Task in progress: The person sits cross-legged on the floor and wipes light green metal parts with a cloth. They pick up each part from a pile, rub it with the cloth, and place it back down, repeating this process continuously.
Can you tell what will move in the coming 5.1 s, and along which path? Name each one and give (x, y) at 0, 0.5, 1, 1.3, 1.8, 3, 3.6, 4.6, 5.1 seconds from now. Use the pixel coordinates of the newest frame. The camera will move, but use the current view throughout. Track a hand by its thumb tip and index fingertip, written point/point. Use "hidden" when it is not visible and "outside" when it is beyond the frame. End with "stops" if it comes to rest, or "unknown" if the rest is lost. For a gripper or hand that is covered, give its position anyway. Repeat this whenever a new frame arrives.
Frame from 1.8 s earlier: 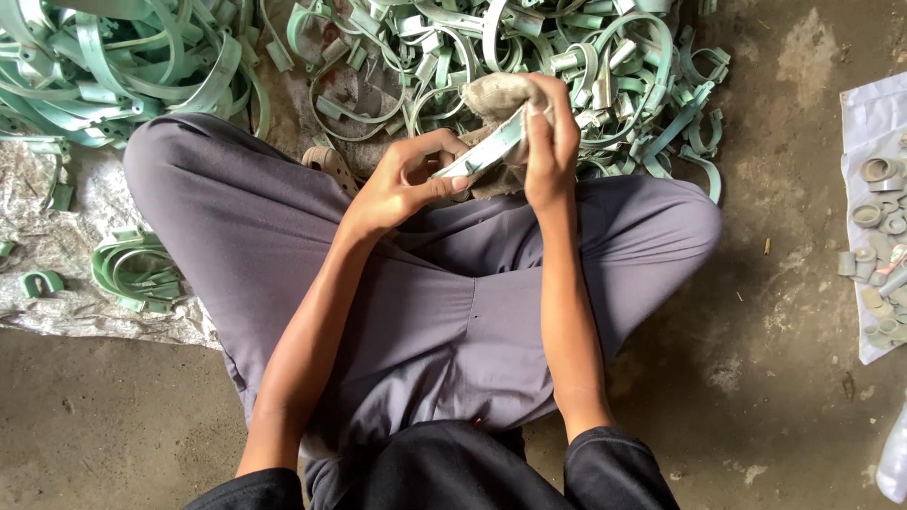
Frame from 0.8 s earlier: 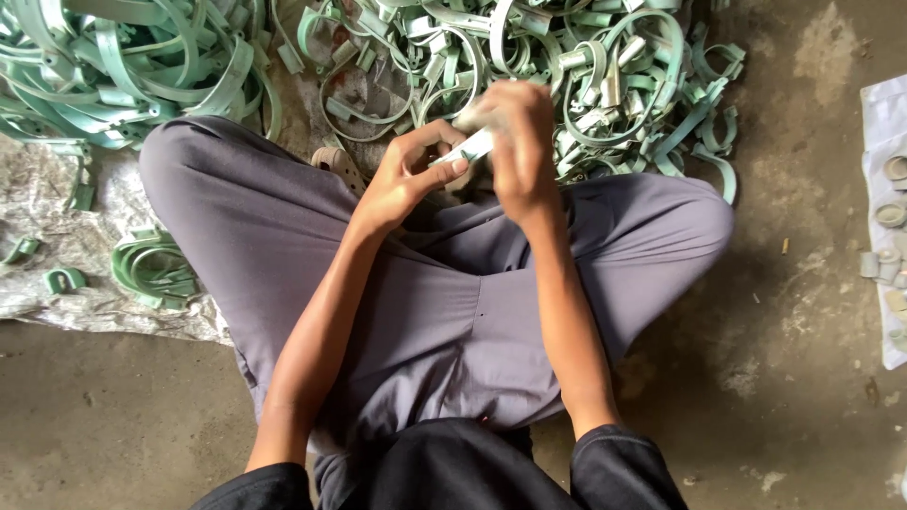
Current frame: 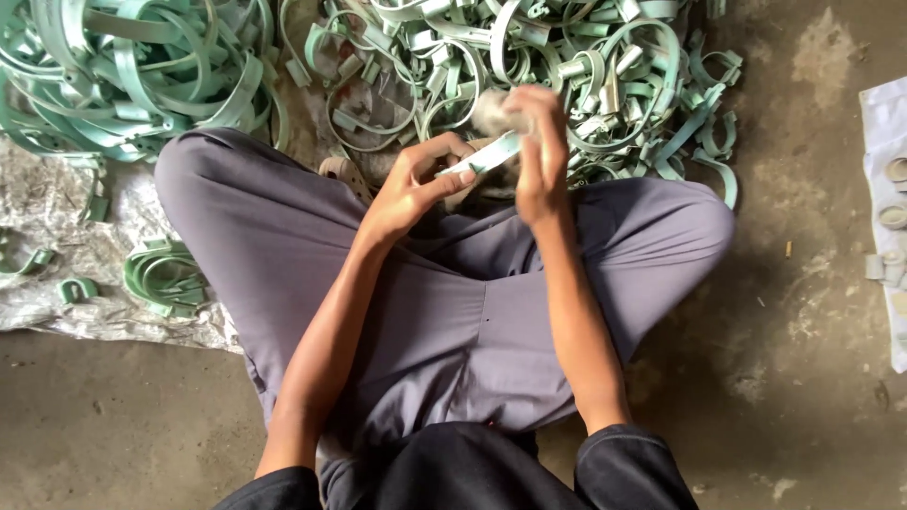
light green U-shaped metal clamp: (489, 154) (465, 162) (484, 154) (465, 163) (477, 156) (517, 164) (497, 176) (475, 170) hidden
beige wiping cloth: (496, 120) (484, 142) (496, 130) (481, 143) (480, 129) (509, 187) (509, 158) (486, 142) (491, 154)
left hand: (478, 180)/(477, 169) (474, 169)/(462, 163) (473, 176)/(469, 168) (471, 171)/(463, 164) (473, 168)/(468, 168) (478, 200)/(487, 188) (491, 177)/(496, 194) (482, 173)/(483, 183) (476, 176)/(469, 190)
right hand: (530, 129)/(502, 114) (493, 149)/(473, 145) (512, 135)/(504, 96) (491, 151)/(466, 118) (499, 145)/(477, 111) (554, 129)/(535, 102) (526, 155)/(505, 135) (489, 153)/(468, 108) (508, 161)/(474, 129)

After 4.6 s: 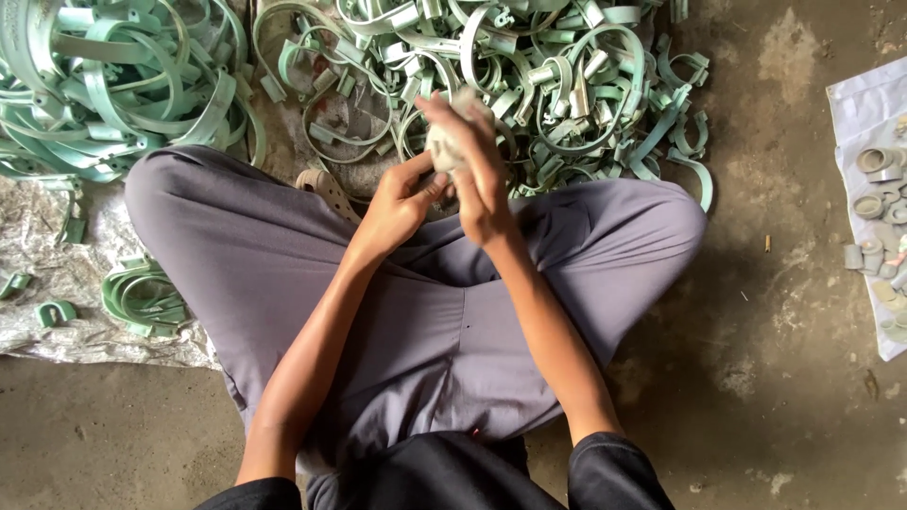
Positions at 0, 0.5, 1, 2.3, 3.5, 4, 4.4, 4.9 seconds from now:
light green U-shaped metal clamp: (442, 173) hidden hidden hidden (432, 106) (445, 131) (424, 112) (419, 120)
beige wiping cloth: (448, 144) (451, 155) (439, 151) (435, 161) (546, 110) (517, 116) (511, 134) (488, 167)
left hand: (449, 176)/(451, 185) (444, 179)/(438, 193) (432, 170)/(437, 184) (434, 188)/(440, 181) (388, 138)/(392, 150) (406, 142)/(408, 163) (385, 131)/(395, 148) (372, 127)/(395, 143)
right hand: (451, 155)/(427, 112) (468, 162)/(433, 131) (468, 144)/(438, 95) (444, 161)/(411, 112) (610, 104)/(606, 58) (577, 109)/(561, 63) (550, 128)/(529, 102) (512, 132)/(500, 133)

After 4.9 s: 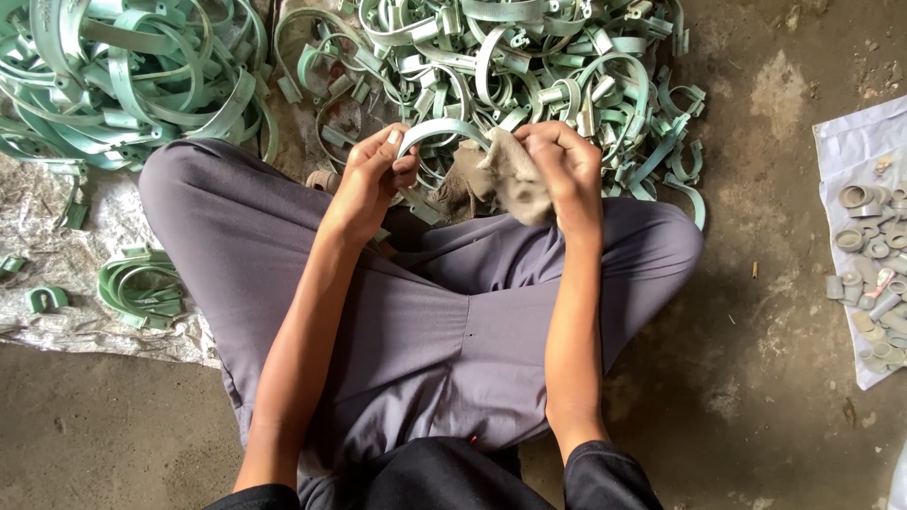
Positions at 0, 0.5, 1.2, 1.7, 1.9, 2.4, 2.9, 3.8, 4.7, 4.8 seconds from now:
light green U-shaped metal clamp: (442, 126) (419, 122) (416, 106) (414, 68) (425, 71) (426, 71) (426, 67) (431, 72) (432, 75) (444, 69)
beige wiping cloth: (505, 176) (469, 188) (471, 199) (462, 185) (465, 191) (461, 183) (463, 183) (467, 185) (469, 171) (476, 171)
left hand: (396, 129)/(415, 147) (375, 122)/(399, 143) (351, 106)/(402, 105) (359, 123)/(395, 112) (372, 124)/(404, 115) (375, 126)/(406, 119) (378, 125)/(409, 116) (409, 139)/(417, 106) (447, 170)/(448, 166) (443, 169)/(439, 169)
right hand: (530, 144)/(518, 144) (480, 163)/(473, 164) (482, 143)/(475, 182) (474, 148)/(468, 153) (487, 149)/(481, 151) (495, 140)/(485, 160) (496, 145)/(509, 129) (496, 141)/(483, 149) (488, 133)/(483, 152) (507, 131)/(502, 146)

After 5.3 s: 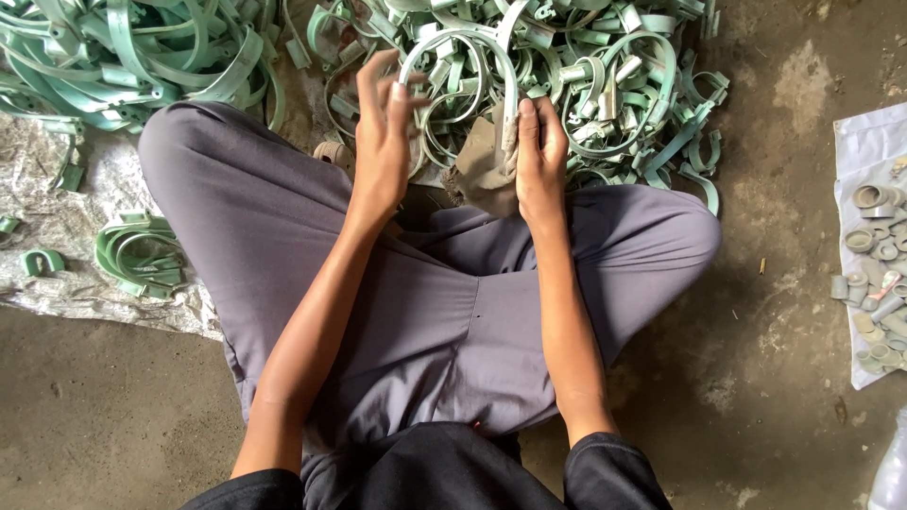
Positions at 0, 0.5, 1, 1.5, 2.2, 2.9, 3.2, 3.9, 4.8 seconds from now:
light green U-shaped metal clamp: (458, 33) (457, 29) (464, 33) (443, 20) (409, 14) (468, 29) (492, 70) (452, 32) (503, 92)
beige wiping cloth: (486, 166) (483, 155) (498, 161) (507, 171) (496, 160) (494, 146) (504, 143) (449, 162) (460, 150)
left hand: (397, 87)/(397, 56) (395, 88)/(434, 78) (397, 83)/(447, 80) (380, 76)/(427, 93) (371, 76)/(410, 90) (409, 92)/(446, 129) (442, 112)/(468, 167) (398, 94)/(431, 148) (442, 125)/(450, 174)
right hand: (527, 109)/(513, 117) (528, 112)/(510, 122) (548, 107)/(537, 151) (576, 110)/(553, 131) (546, 107)/(547, 150) (560, 107)/(533, 104) (566, 112)/(554, 91) (462, 152)/(450, 153) (458, 136)/(468, 151)

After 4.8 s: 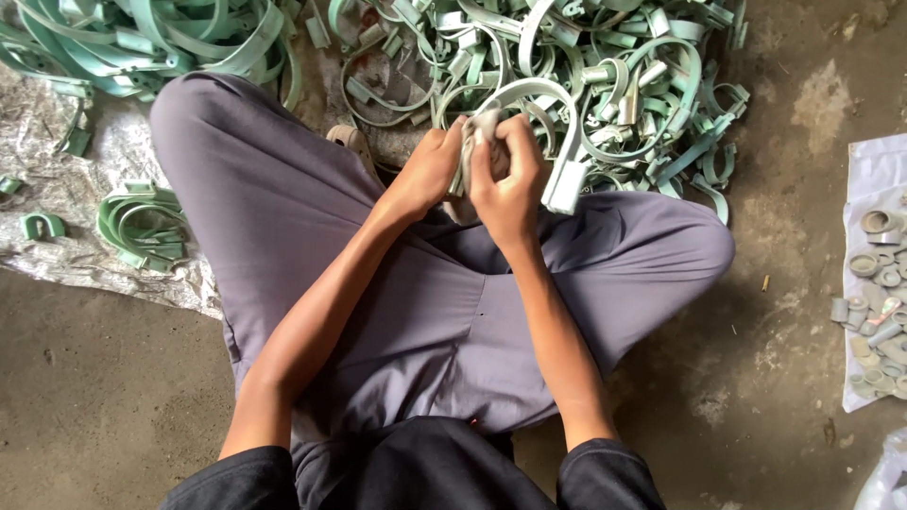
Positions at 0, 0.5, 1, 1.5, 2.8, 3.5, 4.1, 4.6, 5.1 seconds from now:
light green U-shaped metal clamp: (530, 88) (555, 97) (520, 74) (549, 93) (530, 86) (492, 134) (501, 148) (490, 85) (566, 140)
beige wiping cloth: (485, 144) (531, 120) (480, 146) (514, 125) (492, 130) (467, 155) (491, 158) (517, 161) (488, 164)
left hand: (465, 117)/(468, 167) (487, 133)/(494, 187) (450, 115)/(459, 174) (488, 127)/(490, 192) (476, 131)/(501, 147) (510, 182)/(491, 217) (496, 155)/(492, 136) (421, 101)/(421, 92) (451, 148)/(459, 147)
right hand: (484, 130)/(492, 146) (530, 114)/(533, 130) (473, 136)/(473, 140) (535, 109)/(537, 108) (518, 109)/(520, 98) (484, 139)/(486, 113) (489, 144)/(470, 134) (561, 141)/(571, 124) (491, 153)/(493, 141)

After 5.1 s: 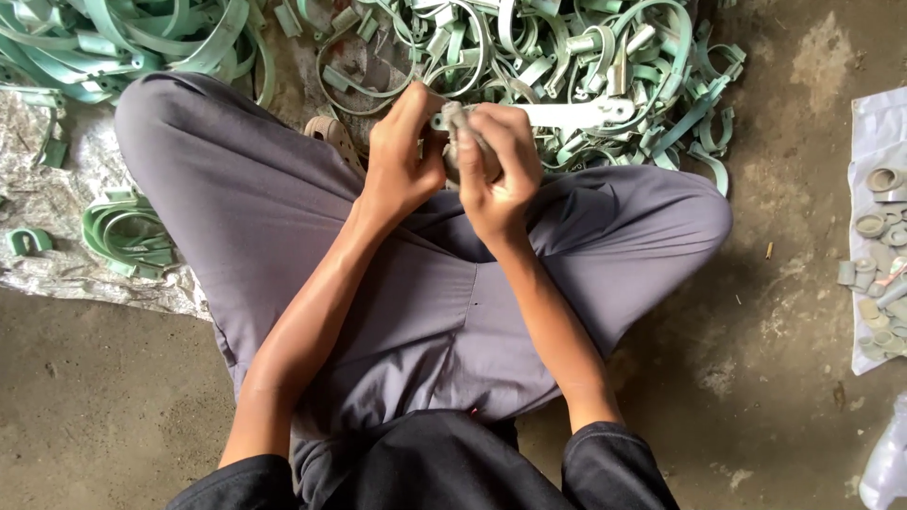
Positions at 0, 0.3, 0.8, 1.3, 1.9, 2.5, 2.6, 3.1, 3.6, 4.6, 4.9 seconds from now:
light green U-shaped metal clamp: (546, 115) (536, 88) (523, 91) (487, 68) (523, 78) (501, 104) (507, 95) (507, 90) (465, 52) (482, 78) (479, 77)
beige wiping cloth: (465, 146) (455, 131) (449, 150) (450, 146) (472, 153) (460, 161) (464, 161) (469, 166) (490, 141) (463, 150) (452, 152)
left hand: (428, 132)/(435, 130) (427, 120)/(432, 111) (418, 124)/(422, 114) (404, 90)/(402, 91) (474, 116)/(451, 51) (436, 123)/(460, 84) (457, 117)/(463, 88) (457, 119)/(461, 97) (435, 90)/(434, 76) (452, 109)/(444, 74) (450, 105)/(442, 70)
right hand: (467, 133)/(469, 120) (473, 114)/(473, 95) (452, 116)/(451, 99) (458, 104)/(460, 81) (497, 99)/(497, 68) (461, 105)/(460, 71) (463, 106)/(460, 71) (475, 112)/(471, 65) (528, 74)/(529, 77) (496, 110)/(490, 98) (468, 107)/(471, 114)

